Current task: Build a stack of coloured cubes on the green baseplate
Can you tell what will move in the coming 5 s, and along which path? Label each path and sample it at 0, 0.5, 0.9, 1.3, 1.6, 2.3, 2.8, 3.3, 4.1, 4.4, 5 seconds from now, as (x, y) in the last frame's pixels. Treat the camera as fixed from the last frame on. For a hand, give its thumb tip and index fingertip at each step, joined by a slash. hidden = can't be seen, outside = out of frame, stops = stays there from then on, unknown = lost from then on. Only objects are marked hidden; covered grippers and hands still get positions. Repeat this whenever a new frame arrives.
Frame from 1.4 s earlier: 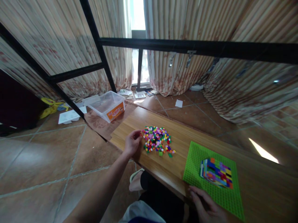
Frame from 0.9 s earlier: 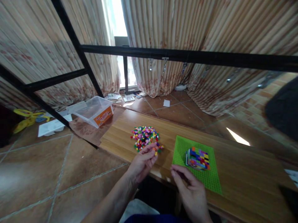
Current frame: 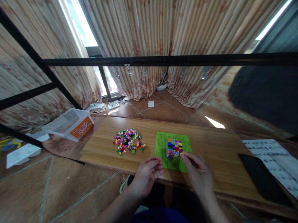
orange cube: hidden hidden hidden hidden hidden hidden (171, 164) (185, 156) (179, 141) (176, 141) hidden
purple cube: (181, 154) (176, 141) (175, 141) (175, 141) (175, 141) hidden hidden hidden hidden hidden hidden
left hand: (160, 161)/(159, 160) (158, 152)/(157, 154) (159, 155)/(158, 157) (159, 156)/(158, 157) (159, 156)/(158, 158) (158, 155)/(157, 157) (174, 163)/(173, 162) (171, 158)/(170, 157) (168, 139)/(171, 138) (173, 137)/(176, 139) (178, 140)/(179, 139)
right hand: (183, 156)/(181, 155) (178, 140)/(177, 140) (175, 141)/(175, 141) (175, 141)/(175, 140) (175, 140)/(175, 140) (177, 140)/(176, 139) (171, 170)/(170, 165) (185, 158)/(184, 154) (178, 141)/(179, 139) (176, 142)/(177, 141) (176, 142)/(176, 140)

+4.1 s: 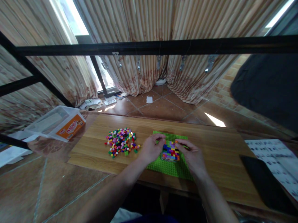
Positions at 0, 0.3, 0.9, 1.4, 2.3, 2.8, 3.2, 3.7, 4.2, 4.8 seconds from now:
dark green cube: (136, 151) (136, 151) (136, 151) (136, 151) (136, 151) (136, 151) (136, 156) (136, 163) (136, 173) hidden
left hand: (164, 140)/(167, 140) (170, 138)/(173, 140) (175, 142)/(177, 140) (174, 142)/(177, 141) (140, 152)/(142, 155) (129, 160)/(132, 161) (128, 161)/(131, 161) (132, 160)/(135, 163) (141, 166)/(141, 166) (163, 173)/(160, 168)
right hand: (175, 143)/(176, 141) (173, 144)/(174, 142) (173, 145)/(173, 141) (173, 146)/(172, 142) (171, 170)/(169, 166) (139, 155)/(138, 154) (135, 153)/(134, 154) (135, 165)/(129, 163) (142, 172)/(134, 168) (161, 177)/(156, 177)

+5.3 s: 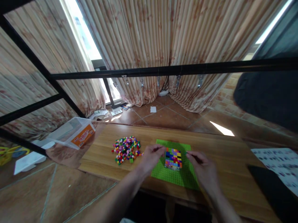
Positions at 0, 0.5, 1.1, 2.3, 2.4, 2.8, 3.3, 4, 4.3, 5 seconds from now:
left hand: (166, 148)/(167, 154) (176, 145)/(175, 150) (179, 149)/(179, 151) (172, 136)/(172, 143) (164, 133)/(168, 140) (159, 142)/(174, 150) (175, 153)/(178, 153) (175, 146)/(178, 146) (180, 150)/(181, 149) (181, 150)/(182, 151)
right hand: (187, 155)/(185, 154) (180, 152)/(178, 152) (180, 151)/(178, 153) (188, 153)/(186, 152) (188, 155)/(186, 154) (175, 167)/(170, 162) (183, 170)/(179, 168) (181, 152)/(179, 151) stops

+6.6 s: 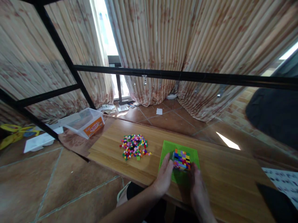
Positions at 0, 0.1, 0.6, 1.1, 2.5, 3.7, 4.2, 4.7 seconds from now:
yellow cube: (150, 154) (150, 154) (150, 154) (151, 154) (169, 177) (190, 155) (184, 153) (184, 153)
left hand: (172, 160)/(170, 153) (169, 165)/(167, 156) (131, 165)/(134, 159) (124, 161)/(125, 153) (170, 178)/(169, 185) (175, 142)/(176, 146) (178, 146)/(180, 149) (181, 148)/(181, 152)

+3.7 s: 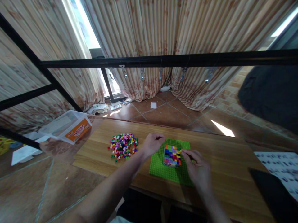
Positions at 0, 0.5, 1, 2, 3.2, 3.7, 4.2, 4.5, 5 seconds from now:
yellow cube: (181, 152) (174, 149) (175, 149) hidden hidden hidden hidden hidden hidden
left hand: (165, 139)/(167, 143) (169, 142)/(170, 146) (171, 145)/(172, 149) (173, 149)/(172, 149) (159, 159)/(173, 164) (167, 167)/(173, 168) (168, 144)/(172, 142) (173, 145)/(178, 144) (176, 148)/(178, 145)
right hand: (183, 153)/(180, 152) (177, 152)/(175, 150) (176, 151)/(176, 149) (176, 149)/(176, 151) (167, 176)/(164, 171) (174, 176)/(173, 173) (178, 151)/(178, 151) (178, 151)/(178, 151) (181, 150)/(181, 150)

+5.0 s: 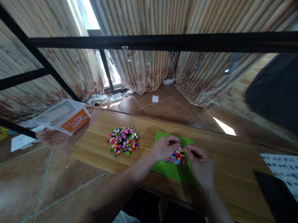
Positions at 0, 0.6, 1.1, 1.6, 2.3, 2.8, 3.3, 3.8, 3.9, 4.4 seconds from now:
red cube: hidden hidden hidden hidden hidden (131, 151) (136, 158) hidden hidden hidden
left hand: (179, 145)/(181, 143) (177, 145)/(184, 144) (177, 145)/(184, 144) (169, 141)/(173, 140) (128, 165)/(133, 162) (123, 166)/(130, 165) (127, 163)/(132, 162) (158, 181)/(158, 183) (162, 181)/(162, 184) (178, 175)/(177, 185)
right hand: (185, 148)/(184, 148) (182, 146)/(182, 144) (181, 145)/(181, 144) (196, 149)/(192, 147) (148, 174)/(146, 169) (132, 152)/(132, 152) (137, 160)/(135, 159) (155, 181)/(150, 176) (159, 182)/(154, 177) (178, 180)/(173, 177)

